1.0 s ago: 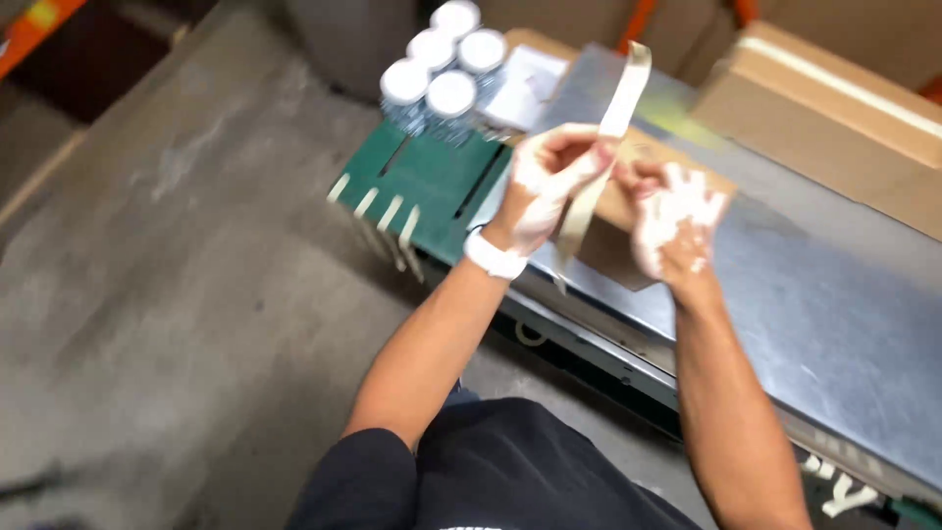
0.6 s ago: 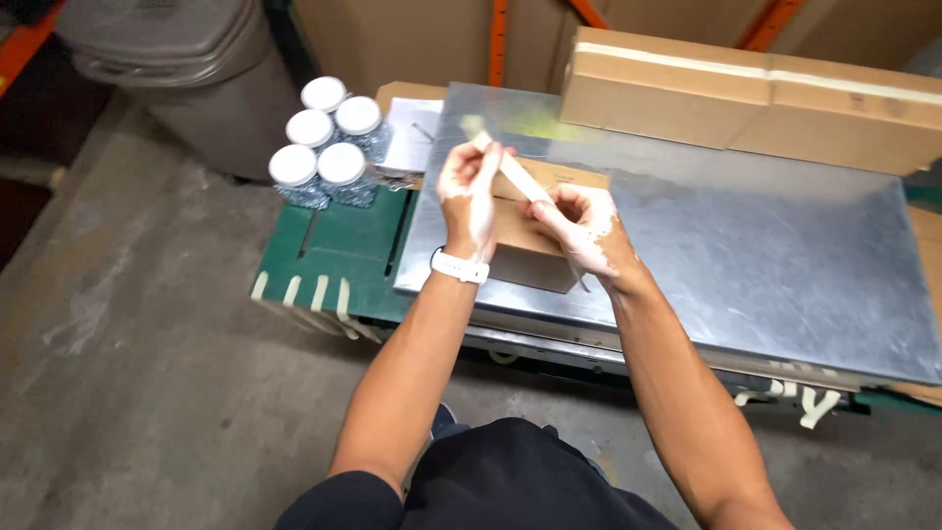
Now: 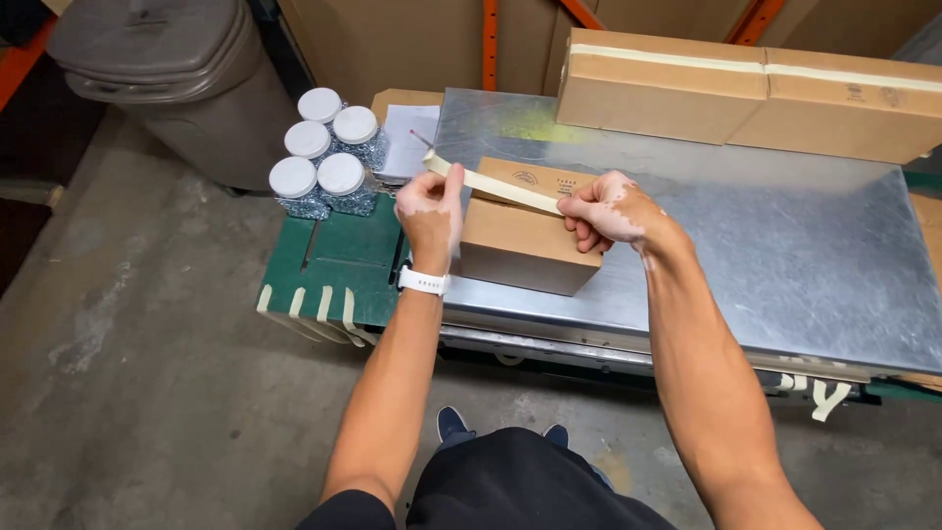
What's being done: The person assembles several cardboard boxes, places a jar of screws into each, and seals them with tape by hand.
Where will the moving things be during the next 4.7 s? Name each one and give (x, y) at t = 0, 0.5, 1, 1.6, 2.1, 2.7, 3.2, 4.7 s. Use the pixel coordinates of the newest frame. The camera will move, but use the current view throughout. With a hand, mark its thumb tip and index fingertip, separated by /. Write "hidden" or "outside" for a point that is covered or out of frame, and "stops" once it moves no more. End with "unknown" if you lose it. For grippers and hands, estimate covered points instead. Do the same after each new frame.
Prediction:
small cardboard box: (533, 224) (533, 224) (533, 224) (537, 221) (537, 225) (537, 227) (541, 221) outside
strip of cream masking tape: (509, 191) (513, 203) (516, 204) (540, 207) (539, 211) (540, 216) (543, 208) outside
left hand: (463, 167)/(461, 182) (467, 191)/(464, 200) (470, 189)/(460, 195) (481, 183)/(469, 206) (475, 183)/(474, 209) (478, 187)/(480, 209) (487, 199)/(480, 207) outside/(906, 4)
right hand: (559, 213)/(567, 230) (568, 215)/(571, 231) (566, 216)/(570, 233) (601, 217)/(609, 239) (605, 224)/(600, 257) (562, 256)/(575, 223) (575, 235)/(599, 217) outside

